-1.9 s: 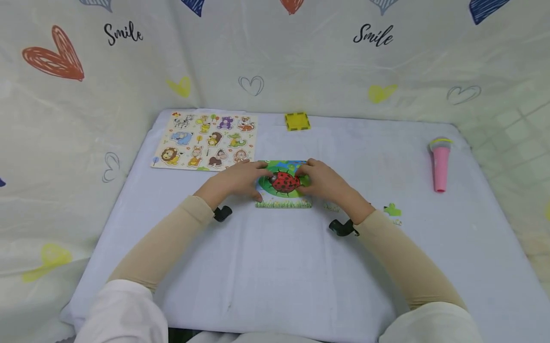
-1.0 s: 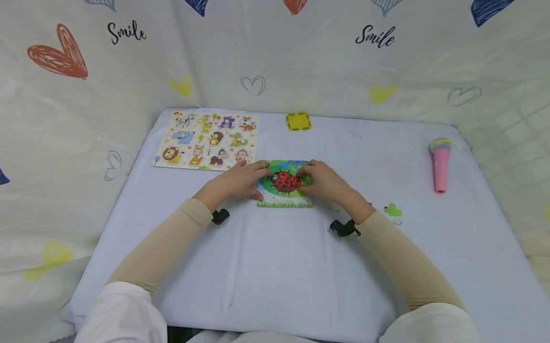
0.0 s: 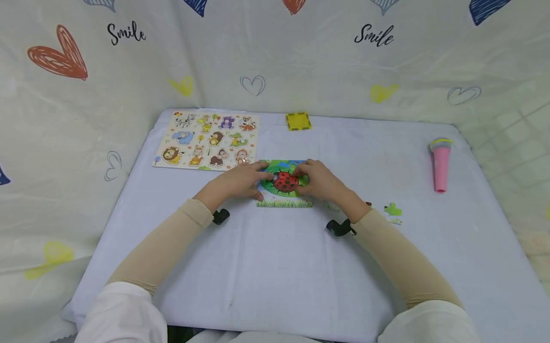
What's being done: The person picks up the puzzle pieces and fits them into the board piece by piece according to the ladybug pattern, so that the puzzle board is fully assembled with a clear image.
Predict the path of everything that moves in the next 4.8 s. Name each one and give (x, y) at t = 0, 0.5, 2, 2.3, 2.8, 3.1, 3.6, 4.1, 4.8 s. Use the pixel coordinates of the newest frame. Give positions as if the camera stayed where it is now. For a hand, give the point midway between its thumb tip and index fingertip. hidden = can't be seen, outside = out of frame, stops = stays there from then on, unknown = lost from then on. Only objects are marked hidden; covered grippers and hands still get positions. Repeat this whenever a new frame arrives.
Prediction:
left hand: (277, 188) (280, 186) (293, 190) (291, 192) (294, 192) (295, 193) (299, 197) (287, 188) (273, 186)
right hand: (303, 184) (300, 186) (305, 185) (302, 188) (303, 188) (311, 184) (310, 188) (330, 185) (345, 208)

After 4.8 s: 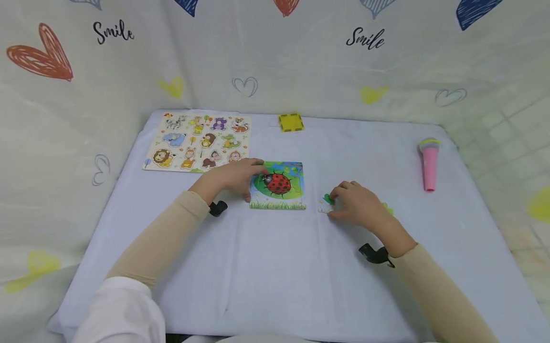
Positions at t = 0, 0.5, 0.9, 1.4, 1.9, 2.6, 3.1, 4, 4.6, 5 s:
white corner puzzle piece with dark green leaf: (328, 203) (293, 199) (266, 199) stops
left hand: (267, 187) (266, 187) (267, 196) stops
right hand: (339, 208) (306, 203) (280, 203) (274, 202) (274, 201) (274, 201) (272, 200) (272, 198) (326, 208) (357, 212)

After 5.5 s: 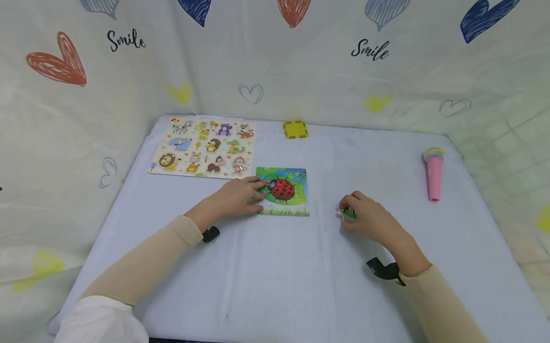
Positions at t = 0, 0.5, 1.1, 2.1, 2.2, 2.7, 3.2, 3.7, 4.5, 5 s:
puzzle piece with ladybug legs and grass: (347, 213) (296, 205) (282, 204) (282, 205) (283, 205) (282, 206) stops
light green and white corner puzzle piece: (389, 222) (389, 222) (389, 222) (389, 222) (389, 222) (389, 222) (389, 222) (389, 222) (391, 224) (355, 215)
left hand: (272, 203) (272, 203) (271, 203) (273, 209) (275, 207) (284, 204) (282, 210) (282, 209) (287, 205) (290, 205)
right hand: (351, 217) (304, 210) (282, 210) (291, 205) (295, 205) (295, 207) (294, 211) (297, 212) (391, 225) (363, 216)

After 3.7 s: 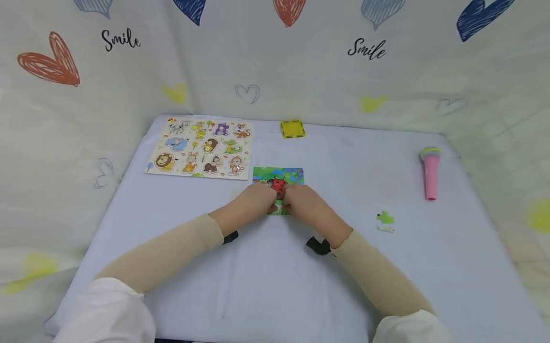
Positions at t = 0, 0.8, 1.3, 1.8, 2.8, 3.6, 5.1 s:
light green and white corner puzzle piece: (385, 221) (387, 223) (351, 214) (300, 206) (296, 205) stops
left hand: (279, 209) (284, 205) (287, 205) (288, 208) (287, 208) (291, 212) (292, 214)
right hand: (294, 211) (387, 224) (360, 216) (308, 206) (299, 207) (299, 210) (309, 220)

